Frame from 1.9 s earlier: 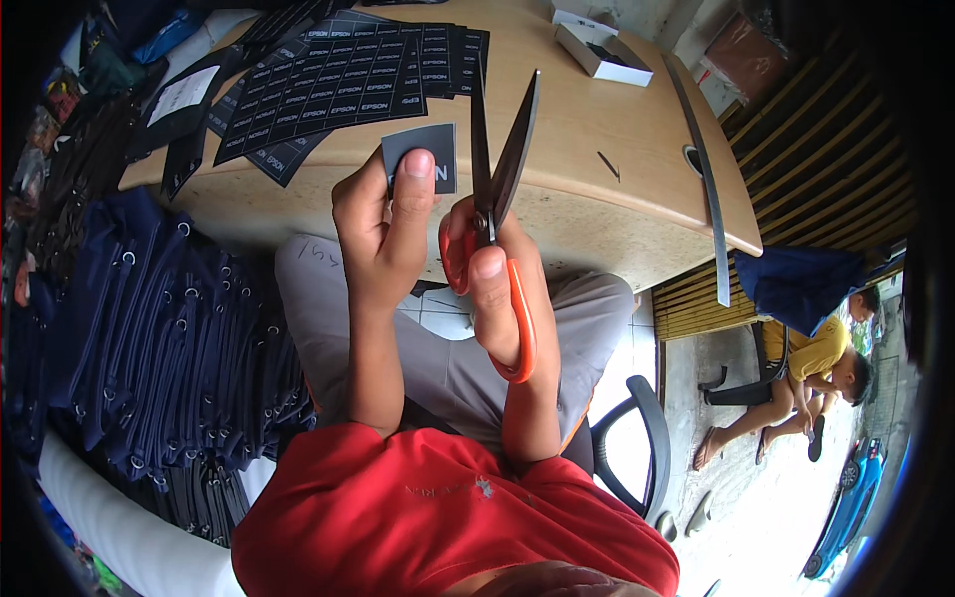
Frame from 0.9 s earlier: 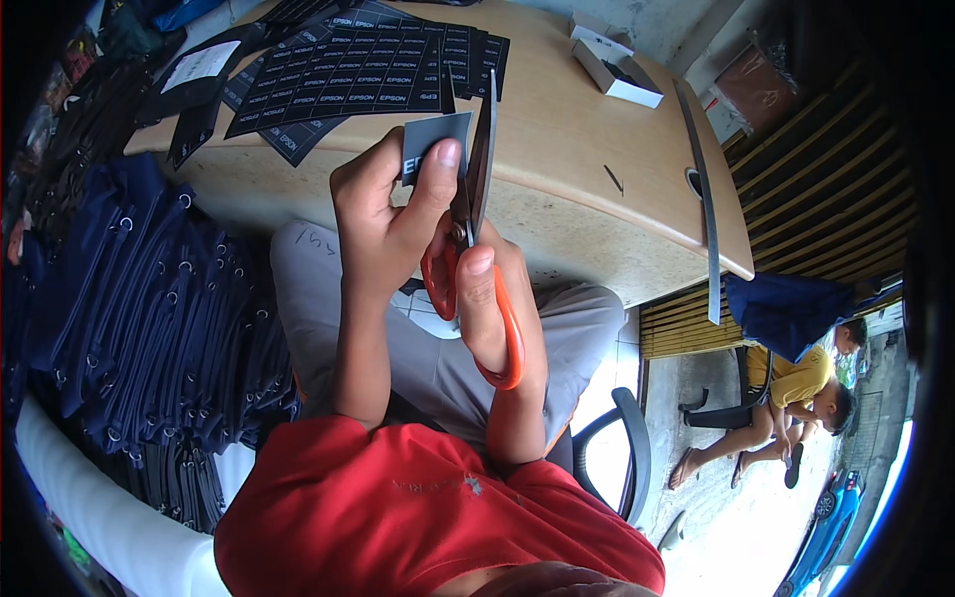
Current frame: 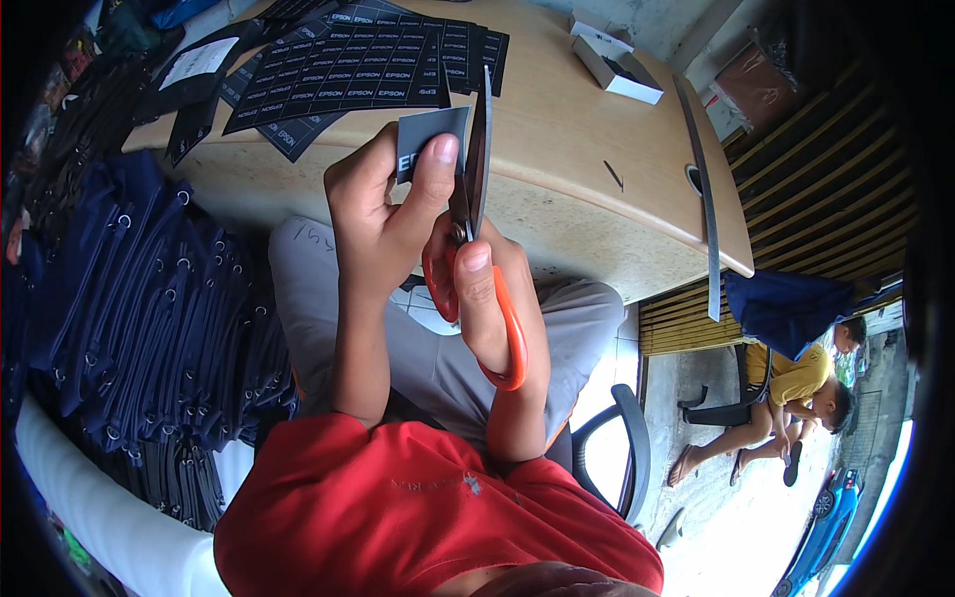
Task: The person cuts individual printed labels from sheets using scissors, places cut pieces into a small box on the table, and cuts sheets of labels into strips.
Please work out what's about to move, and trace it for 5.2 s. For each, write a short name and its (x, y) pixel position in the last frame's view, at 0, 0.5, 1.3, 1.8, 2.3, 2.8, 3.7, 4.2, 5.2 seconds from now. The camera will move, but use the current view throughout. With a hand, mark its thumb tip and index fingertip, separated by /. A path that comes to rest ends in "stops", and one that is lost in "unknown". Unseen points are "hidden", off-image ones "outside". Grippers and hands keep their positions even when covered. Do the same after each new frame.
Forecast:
orange-handled scissors: (467, 234) (467, 231) (459, 229) (453, 226) (449, 225) (452, 224) (623, 240) (576, 220) (453, 215)
small black EPSON label: (430, 143) (432, 142) (417, 138) (412, 138) (406, 138) (406, 137) (471, 185) (474, 185) (413, 134)
left hand: (446, 138)/(445, 147) (447, 140)/(445, 146) (431, 135)/(436, 142) (426, 133)/(432, 144) (424, 133)/(427, 146) (420, 132)/(427, 148) (487, 206)/(475, 193) (484, 203)/(482, 190) (421, 140)/(435, 148)
right hand: (452, 244)/(439, 259) (459, 235)/(439, 252) (442, 233)/(433, 265) (457, 219)/(429, 270) (451, 218)/(426, 274) (436, 225)/(425, 274) (580, 205)/(588, 193) (506, 205)/(543, 170) (455, 253)/(434, 222)

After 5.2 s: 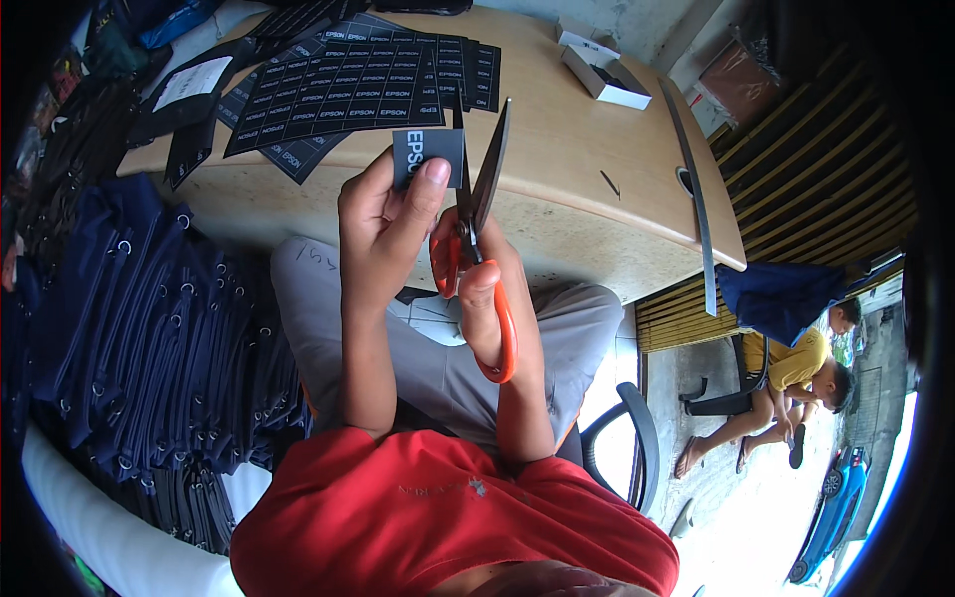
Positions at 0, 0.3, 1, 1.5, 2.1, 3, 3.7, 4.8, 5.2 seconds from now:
orange-handled scissors: (470, 236) (460, 243) (465, 242) (472, 240) (467, 238) (465, 241) (493, 230) (722, 337) (685, 279)
small black EPSON label: (428, 158) (424, 159) (434, 161) (438, 162) (426, 161) (416, 164) (404, 155) hidden hidden
left hand: (438, 164)/(449, 172) (436, 166)/(447, 175) (448, 168)/(455, 178) (454, 169)/(461, 178) (444, 168)/(450, 173) (434, 175)/(437, 170) (421, 166)/(428, 173) (621, 86)/(597, 59) (419, 32)/(403, 20)
right hand: (481, 274)/(448, 241) (459, 282)/(442, 249) (462, 265)/(441, 247) (471, 243)/(440, 246) (456, 238)/(432, 248) (440, 243)/(434, 267) (518, 217)/(469, 257) (741, 338)/(719, 317) (714, 278)/(671, 266)

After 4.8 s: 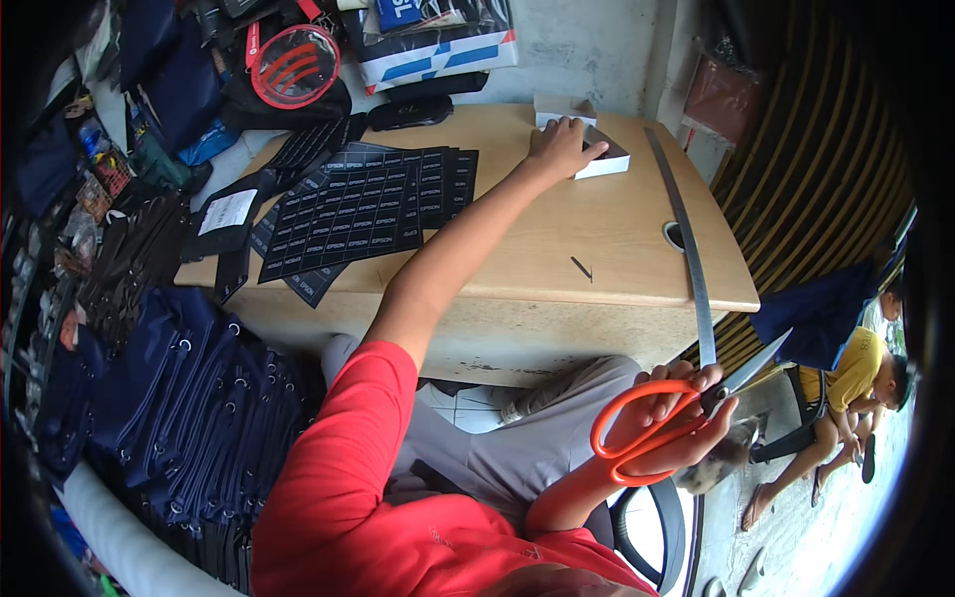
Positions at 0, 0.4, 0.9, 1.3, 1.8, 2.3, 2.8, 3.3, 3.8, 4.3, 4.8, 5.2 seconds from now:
orange-handled scissors: (704, 401) (654, 350) (627, 343) (618, 346) (625, 355) (621, 352) (618, 347) (648, 343) (611, 338) (596, 321) (659, 349) (660, 343)
black sheet of EPSON labels: (358, 209) (358, 209) (358, 209) (355, 211) (364, 213) (372, 207) (388, 199) (480, 213) (476, 320) (483, 303) (510, 248) (504, 281)
left hand: (597, 155)/(572, 134) (396, 158)/(382, 148) (286, 203)/(280, 198) (344, 194)/(320, 201) (347, 187)/(336, 191) (364, 170)/(364, 166) (415, 138)/(415, 132) (492, 174)/(500, 174) (504, 274)/(518, 280) (521, 272)/(530, 273) (561, 240)/(559, 238) (516, 350)/(526, 270)
right hand: (731, 397)/(696, 383) (689, 341)/(637, 341) (657, 327)/(609, 331) (647, 331)/(601, 330) (652, 338)/(605, 342) (648, 335)/(599, 338) (640, 333)/(593, 332) (640, 323)/(626, 305) (550, 325)/(597, 293) (551, 317)/(574, 298) (655, 329)/(638, 324) (654, 323)/(636, 320)

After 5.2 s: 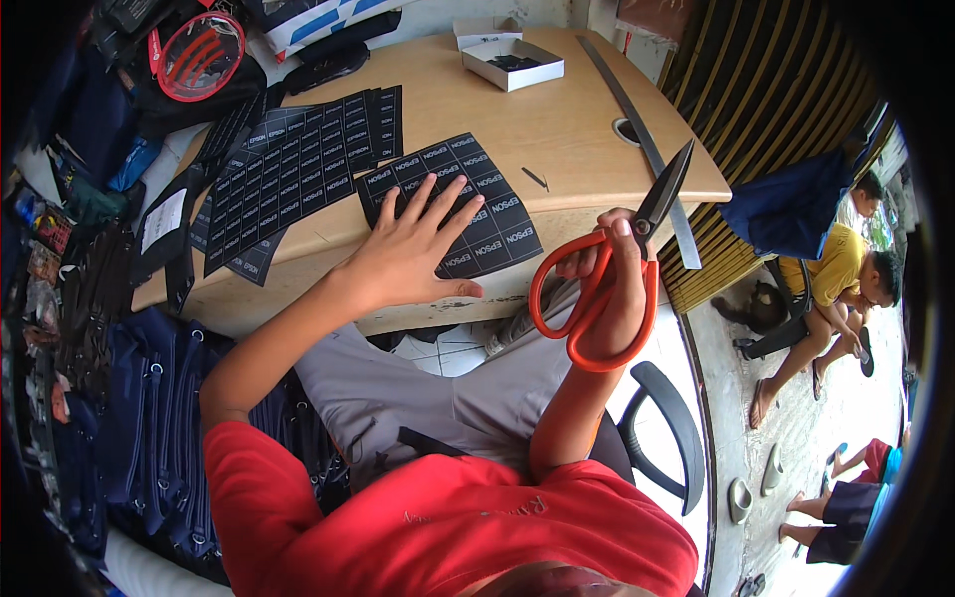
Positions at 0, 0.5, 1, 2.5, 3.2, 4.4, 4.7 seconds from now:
orange-handled scissors: (634, 242) (631, 249) (566, 311) (522, 360) (531, 363) (507, 334) (510, 325)
black sheet of EPSON labels: (449, 209) (439, 159) (446, 163) (451, 175) (450, 177) (464, 196) (466, 201)
left hand: (478, 279)/(472, 193) (447, 166)/(454, 151) (466, 239)/(476, 179) (468, 239)/(474, 212) (450, 240)/(486, 265) (491, 238)/(486, 277) (495, 246)/(498, 284)
right hand: (623, 221)/(602, 221) (651, 228)/(605, 217) (606, 294)/(539, 280) (495, 371)/(516, 357) (539, 392)/(513, 351) (508, 329)/(500, 355) (509, 319)/(499, 350)

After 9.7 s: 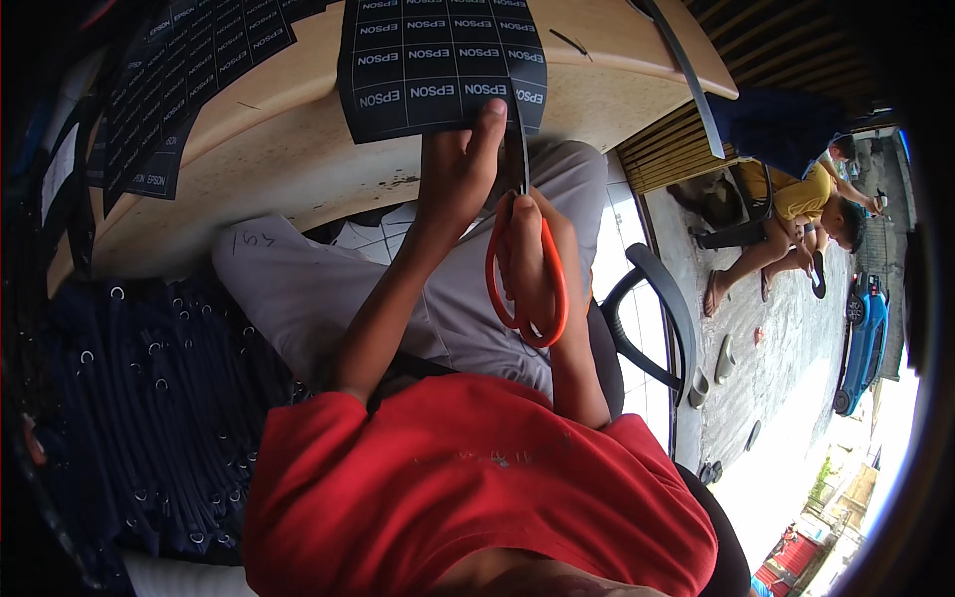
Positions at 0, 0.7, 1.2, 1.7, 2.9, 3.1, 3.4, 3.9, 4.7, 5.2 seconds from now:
orange-handled scissors: (522, 200) (523, 221) (519, 214) (520, 220) (526, 214) (535, 218) (601, 204) (570, 150) (561, 204) (533, 236)
black sheet of EPSON labels: (442, 48) (443, 50) (448, 51) (443, 56) (440, 56) (439, 53) (439, 55) (446, 50) (459, 55) (459, 61)
left hand: (498, 104)/(501, 138) (475, 90)/(476, 144) (472, 93)/(483, 145) (467, 98)/(490, 125) (472, 95)/(494, 117) (459, 91)/(489, 107) (466, 94)/(495, 113) (457, 87)/(498, 101) (482, 103)/(513, 128) (482, 113)/(505, 121)
right hand: (525, 198)/(506, 232) (557, 202)/(510, 240) (541, 202)/(506, 245) (546, 204)/(508, 251) (554, 196)/(510, 252) (568, 201)/(518, 254) (633, 191)/(568, 215) (527, 131)/(526, 145) (593, 193)/(527, 216) (565, 217)/(505, 259)

